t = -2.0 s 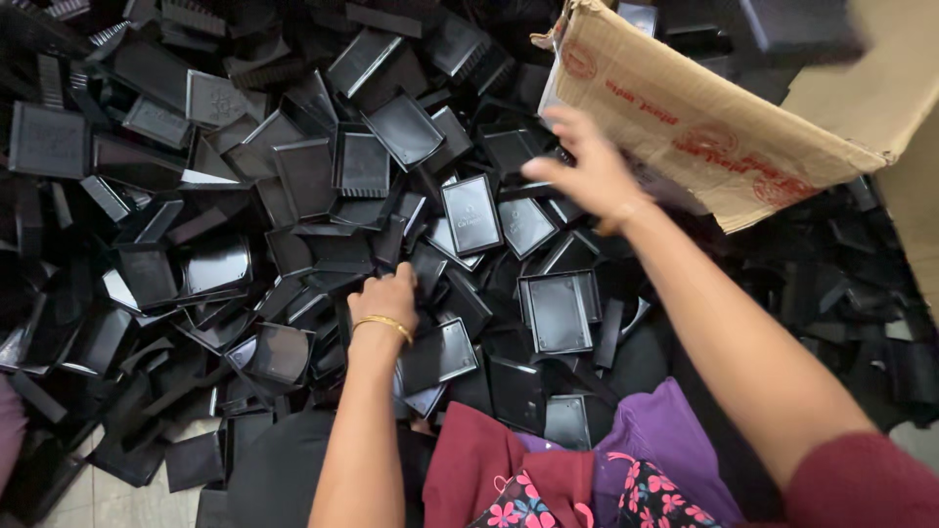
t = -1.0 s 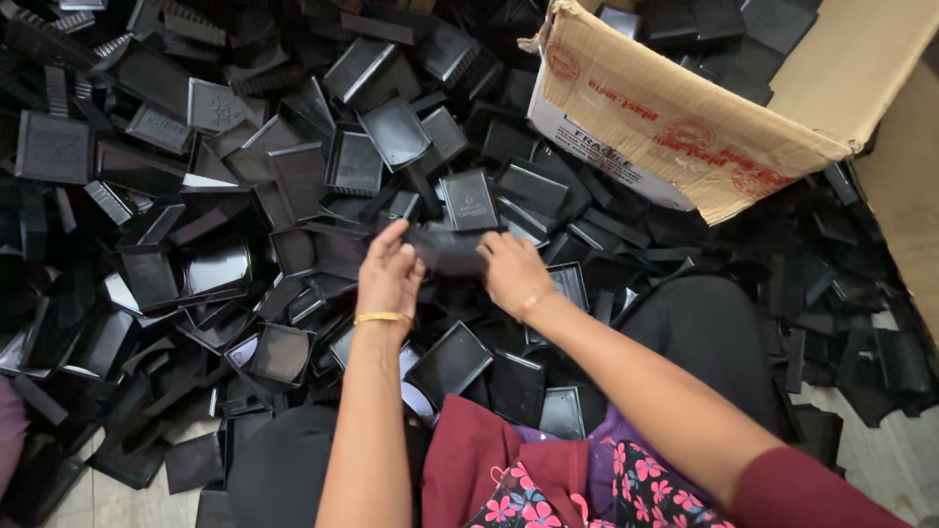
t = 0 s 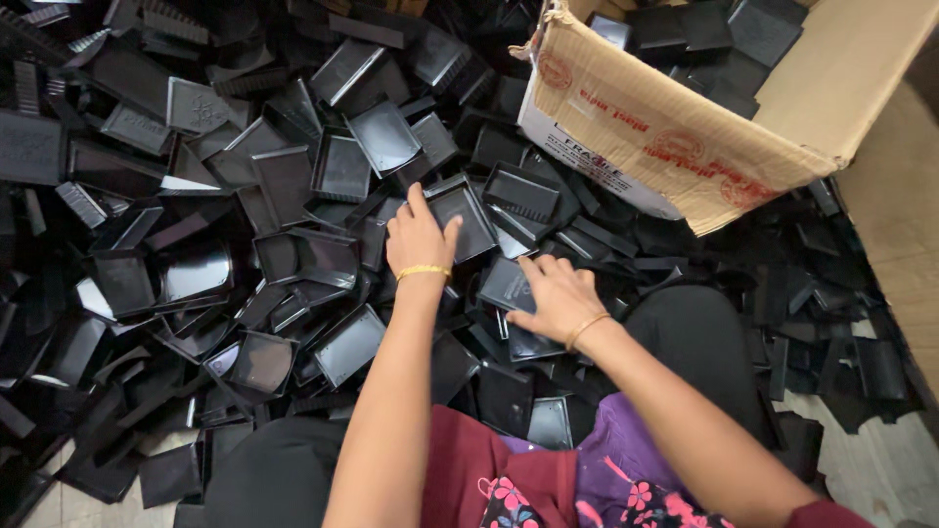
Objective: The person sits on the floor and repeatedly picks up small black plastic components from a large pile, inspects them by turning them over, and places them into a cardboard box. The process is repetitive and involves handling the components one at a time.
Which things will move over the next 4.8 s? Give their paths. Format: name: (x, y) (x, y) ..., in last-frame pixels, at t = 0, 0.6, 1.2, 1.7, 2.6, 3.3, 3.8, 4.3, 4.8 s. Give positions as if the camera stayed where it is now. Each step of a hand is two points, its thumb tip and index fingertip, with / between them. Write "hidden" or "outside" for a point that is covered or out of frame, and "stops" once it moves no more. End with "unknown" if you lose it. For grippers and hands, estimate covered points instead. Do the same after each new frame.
ribbed black plastic lid: (508, 285) (516, 251) (491, 296) (540, 154) hidden hidden hidden hidden hidden
black plastic tray: (461, 219) (454, 262) (478, 308) (539, 161) hidden hidden hidden hidden hidden
black plastic tray: hidden hidden hidden hidden (479, 261) (472, 278) (461, 282) hidden hidden
black plastic lid: (534, 339) (534, 339) (534, 339) (534, 339) (526, 271) (496, 277) (469, 276) hidden hidden
left hand: (456, 221)/(413, 188) (419, 225)/(434, 210) (452, 231)/(479, 257) (453, 217)/(456, 241) (474, 255)/(476, 219) (443, 232)/(476, 229) (407, 213)/(421, 232) (493, 288)/(485, 277) (514, 332)/(511, 291)
right hand: (517, 321)/(527, 262) (506, 281)/(534, 226) (491, 289)/(477, 298) (569, 185)/(569, 201) (527, 268)/(522, 243) (483, 290)/(506, 238) (485, 307)/(501, 281) (560, 207)/(567, 177) (536, 230)/(543, 216)

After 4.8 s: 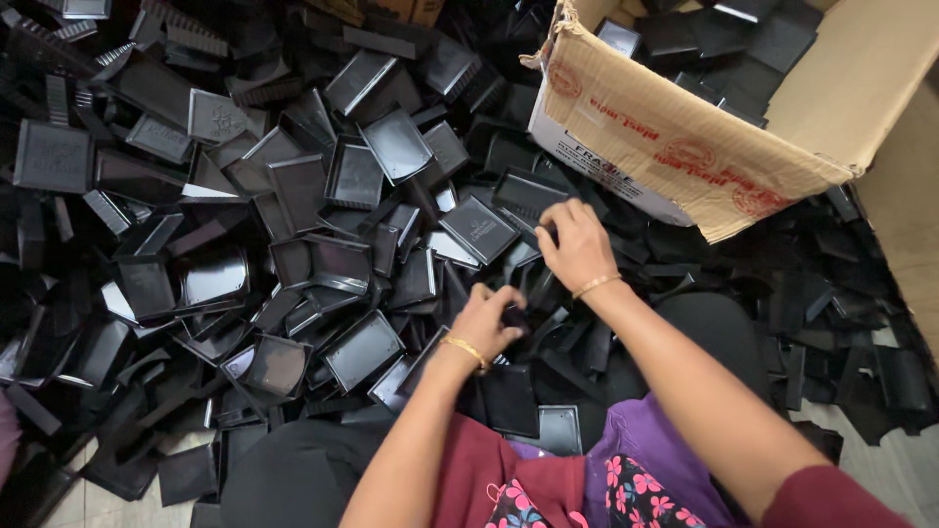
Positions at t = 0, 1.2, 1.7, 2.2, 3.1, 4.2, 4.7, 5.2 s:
black plastic tray: (508, 312) (443, 270) (467, 271) (484, 290) hidden hidden hidden hidden
ribbed black plastic lid: (528, 197) (531, 212) (475, 265) (488, 276) hidden hidden hidden hidden
black plastic tray: hidden (471, 206) (471, 206) (471, 206) (431, 223) (437, 263) (473, 277) (478, 283)
ribbed black plastic lid: hidden (534, 170) (534, 170) (534, 170) (534, 170) (563, 220) (483, 270) (481, 269)
left hand: (517, 335)/(515, 296) (389, 237)/(425, 217) (432, 239)/(460, 216) (467, 239)/(441, 267) (391, 221)/(413, 197) (379, 223)/(422, 207) (437, 232)/(470, 212) (457, 228)/(436, 258)
right hand: (538, 236)/(545, 222) (531, 245)/(552, 206) (477, 306)/(490, 251) (494, 306)/(497, 283) (546, 266)/(546, 197) (554, 262)/(574, 205) (484, 308)/(491, 243) (497, 298)/(499, 282)

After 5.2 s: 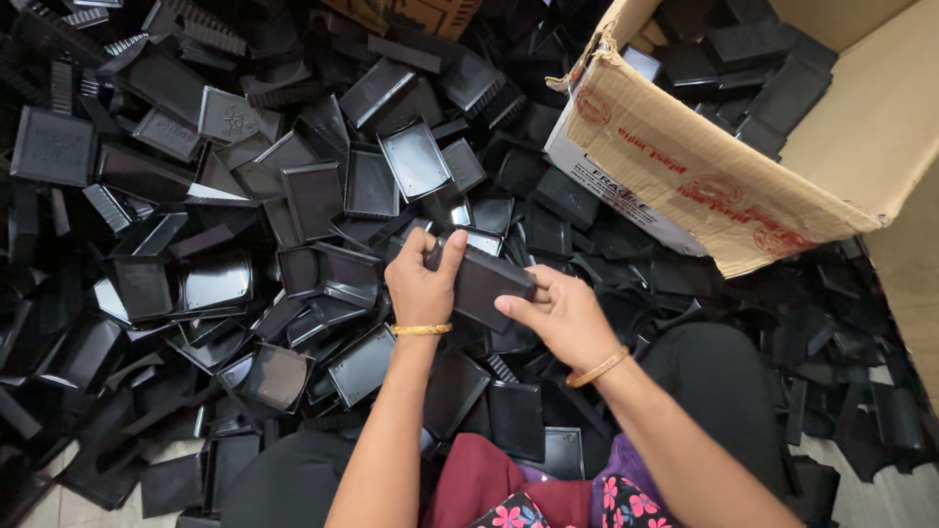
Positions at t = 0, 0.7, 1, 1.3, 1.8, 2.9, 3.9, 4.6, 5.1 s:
black plastic tray: hidden (417, 225) (415, 257) (439, 267) (476, 299) (553, 165) hidden hidden hidden
black plastic lid: hidden (530, 227) (529, 241) (544, 245) (495, 299) (559, 159) hidden hidden hidden
glossy black plastic tray: (415, 158) (415, 158) (415, 158) (415, 158) (415, 158) (402, 160) (440, 245) (448, 262) (821, 25)
ribbed black plastic lid: hidden hidden hidden hidden hidden hidden (479, 228) (456, 260) (819, 36)
left hand: (464, 233)/(438, 261) (394, 238)/(365, 193) (402, 250)/(407, 235) (400, 232)/(417, 220) (429, 245)/(458, 238) (450, 180)/(441, 178) (405, 207)/(430, 198) (421, 213)/(407, 231) (461, 193)/(450, 149)
right hand: (499, 306)/(501, 290) (515, 238)/(541, 210) (515, 274)/(532, 251) (559, 252)/(570, 234) (484, 333)/(497, 286) (597, 187)/(616, 197) (470, 270)/(494, 200) (465, 290)/(468, 270) (609, 175)/(601, 152)

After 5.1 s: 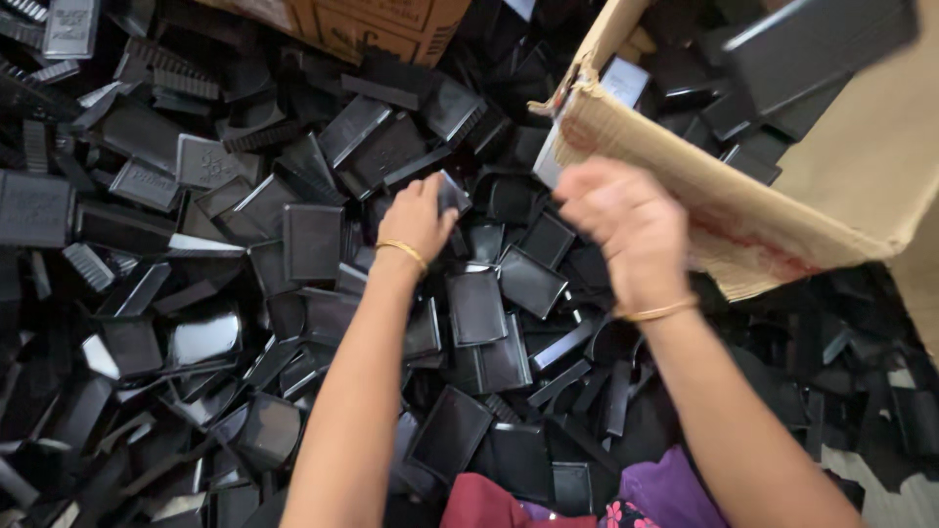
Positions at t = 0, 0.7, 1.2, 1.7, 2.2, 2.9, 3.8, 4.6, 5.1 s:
black plastic tray: (449, 195) (468, 287) (467, 288) (471, 324) (808, 45) hidden hidden hidden hidden
ribbed black plastic lid: (531, 282) (550, 243) (482, 283) (478, 314) (808, 39) hidden hidden hidden hidden
embossed black plastic tray: hidden (372, 278) (372, 278) (372, 278) (385, 285) (443, 271) (655, 104) hidden hidden
black plastic lid: hidden hidden hidden hidden hidden (462, 252) (656, 93) hidden hidden
black plastic tray: hidden hidden hidden hidden hidden hidden hidden (458, 246) (456, 277)
black plastic lid: hidden hidden hidden hidden hidden hidden hidden (534, 249) (512, 245)
left hand: (453, 213)/(439, 169) (426, 242)/(460, 231) (426, 248)/(461, 235) (431, 253)/(431, 274) (381, 316)/(402, 259) (397, 228)/(438, 213) (426, 209)/(406, 209) (477, 259)/(450, 230) (403, 226)/(447, 222)
right hand: (601, 197)/(592, 170) (558, 251)/(582, 231) (477, 331)/(501, 273) (479, 352)/(487, 335) (574, 190)/(558, 171) (453, 288)/(481, 236) (662, 158)/(604, 154) (539, 280)/(560, 224) (488, 281)/(517, 245)

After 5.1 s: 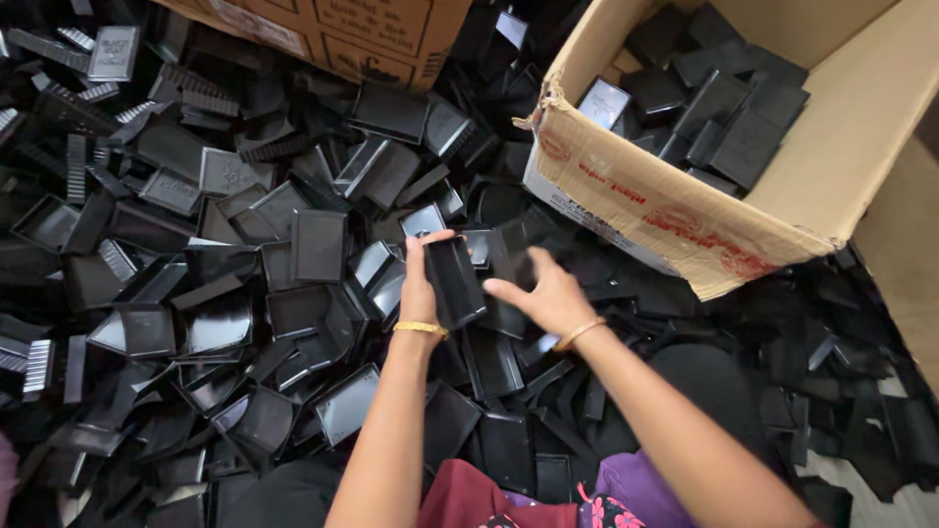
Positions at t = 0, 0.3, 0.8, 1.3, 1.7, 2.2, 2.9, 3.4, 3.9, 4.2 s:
black plastic tray: (453, 282) (471, 278) (458, 278) (481, 310) (523, 206) (788, 59) (784, 69) stops
black plastic lid: (512, 257) (486, 272) (504, 280) (490, 302) (529, 200) (789, 55) (785, 64) stops
black plastic tray: hidden hidden hidden hidden hidden (524, 270) (494, 282) (489, 275) (498, 297) (746, 116)
ribbed black plastic lid: hidden hidden hidden hidden hidden hidden (512, 277) (501, 271) (506, 286) (749, 109)
left hand: (409, 238)/(450, 236) (444, 235)/(478, 228) (425, 235)/(460, 223) (450, 237)/(471, 262) (456, 215)/(467, 222) (532, 290)/(520, 279) (502, 252)/(511, 225) (463, 220)/(502, 215) (450, 224)/(452, 246) (544, 281)/(521, 289)
right hand: (489, 291)/(518, 259) (472, 312)/(489, 290) (493, 286)/(495, 283) (492, 307)/(474, 332) (530, 254)/(555, 281) (558, 350)/(543, 327) (512, 304)/(529, 276) (497, 302)/(512, 246) (515, 316)/(518, 293) (728, 163)/(701, 153)

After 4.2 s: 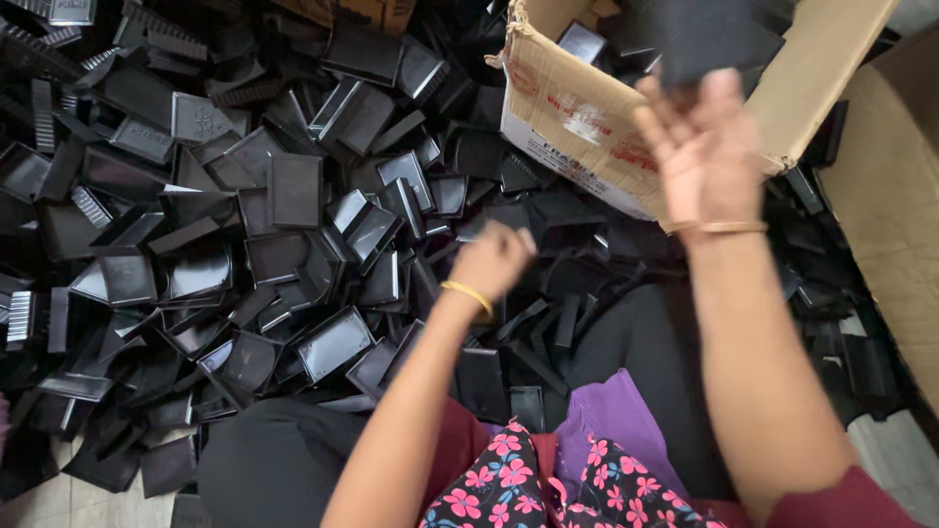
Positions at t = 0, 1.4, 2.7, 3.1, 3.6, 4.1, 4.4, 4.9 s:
black plastic tray: hidden (464, 261) (716, 47) (679, 103) hidden hidden hidden hidden
black plastic lid: hidden (505, 242) (722, 41) (680, 97) hidden hidden hidden hidden
bunch of black plastic parts: hidden hidden (249, 92) (215, 90) (278, 133) (371, 256) (371, 284) (363, 274)
bunch of black plastic parts: hidden (398, 68) (398, 68) (418, 91) (419, 118) (432, 179) (441, 273) (497, 289)
left hand: (526, 232)/(505, 242) (451, 224)/(460, 196) (325, 150)/(343, 143) (250, 71)/(227, 60) (343, 146)/(300, 113) (422, 269)/(391, 195) (411, 328)/(411, 250) (396, 264)/(398, 248)
right hand: (694, 89)/(670, 83) (504, 270)/(521, 225) (665, 150)/(606, 130) (433, 73)/(464, 47) (420, 117)/(430, 70) (447, 232)/(412, 183) (459, 318)/(419, 273) (538, 293)/(517, 264)

